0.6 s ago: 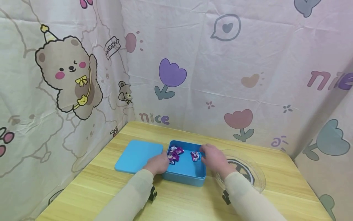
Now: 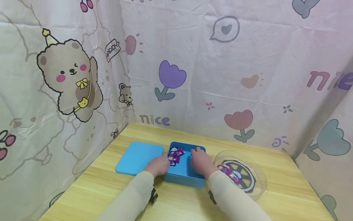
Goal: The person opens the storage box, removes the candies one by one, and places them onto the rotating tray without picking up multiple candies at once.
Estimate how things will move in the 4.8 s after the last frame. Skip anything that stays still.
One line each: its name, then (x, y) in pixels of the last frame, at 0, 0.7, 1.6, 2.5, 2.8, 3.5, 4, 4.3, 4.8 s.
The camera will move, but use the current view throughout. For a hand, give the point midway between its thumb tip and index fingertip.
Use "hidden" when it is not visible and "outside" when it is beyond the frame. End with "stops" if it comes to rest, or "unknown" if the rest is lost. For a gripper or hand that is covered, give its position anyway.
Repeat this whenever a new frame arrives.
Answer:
purple wrapped candy: hidden hidden (189, 159) (221, 152) (227, 160) (227, 163) stops
right hand: (187, 157) (186, 162) (186, 161) (219, 156) (227, 161) (226, 163) (209, 158) (196, 161) (189, 166)

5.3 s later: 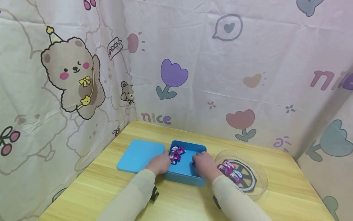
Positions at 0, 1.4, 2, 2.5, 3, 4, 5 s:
purple wrapped candy: (194, 164) (195, 159) (226, 156) (238, 165) (236, 165) stops
right hand: (192, 166) (190, 162) (224, 160) (238, 170) (234, 168) (193, 158) (191, 160)

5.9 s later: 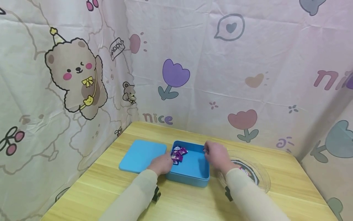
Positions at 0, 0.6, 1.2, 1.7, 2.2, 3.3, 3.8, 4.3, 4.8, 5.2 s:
purple wrapped candy: (205, 151) (234, 156) (235, 160) stops
purple wrapped candy: (175, 157) (175, 157) (175, 157) (175, 157) (175, 157) (176, 159) (183, 159) (193, 156) (216, 151) (240, 160)
purple wrapped candy: (179, 158) (179, 158) (179, 158) (179, 158) (179, 158) hidden (183, 161) (192, 162) stops
right hand: (203, 153) (232, 159) (233, 161) (219, 156) (190, 161) (172, 163) (180, 164) (190, 162) (214, 155) (239, 163)

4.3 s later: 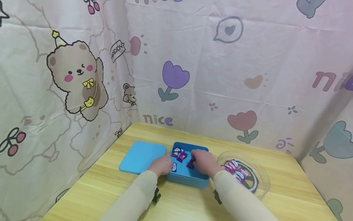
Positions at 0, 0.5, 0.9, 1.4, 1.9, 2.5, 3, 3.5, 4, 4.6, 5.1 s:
purple wrapped candy: (193, 157) (216, 152) (239, 161) (241, 163) hidden hidden (242, 164) stops
right hand: (190, 162) (213, 156) (238, 164) (241, 165) (235, 159) (210, 153) (193, 162) (188, 164) (187, 166) (188, 167) (187, 163)

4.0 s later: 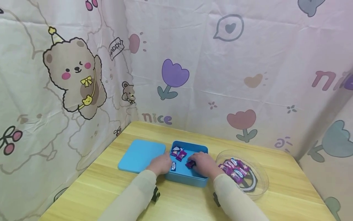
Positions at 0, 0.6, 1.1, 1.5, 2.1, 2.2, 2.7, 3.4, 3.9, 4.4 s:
purple wrapped candy: (190, 164) (190, 165) (191, 161) (202, 154) (229, 161) (234, 162) (248, 169) (251, 171) stops
right hand: (186, 165) (187, 166) (186, 162) (197, 156) (226, 161) (231, 163) (246, 171) (250, 175) (226, 163) (197, 158)

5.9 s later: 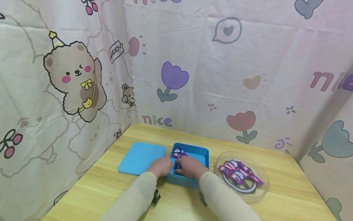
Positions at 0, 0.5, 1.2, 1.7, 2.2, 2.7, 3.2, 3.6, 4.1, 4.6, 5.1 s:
purple wrapped candy: (178, 166) (184, 167) (202, 162) (228, 169) (249, 177) (250, 180) stops
right hand: (171, 172) (180, 171) (197, 164) (225, 172) (245, 179) (247, 182) (242, 177) (221, 170) (195, 162) (180, 163) (176, 164)

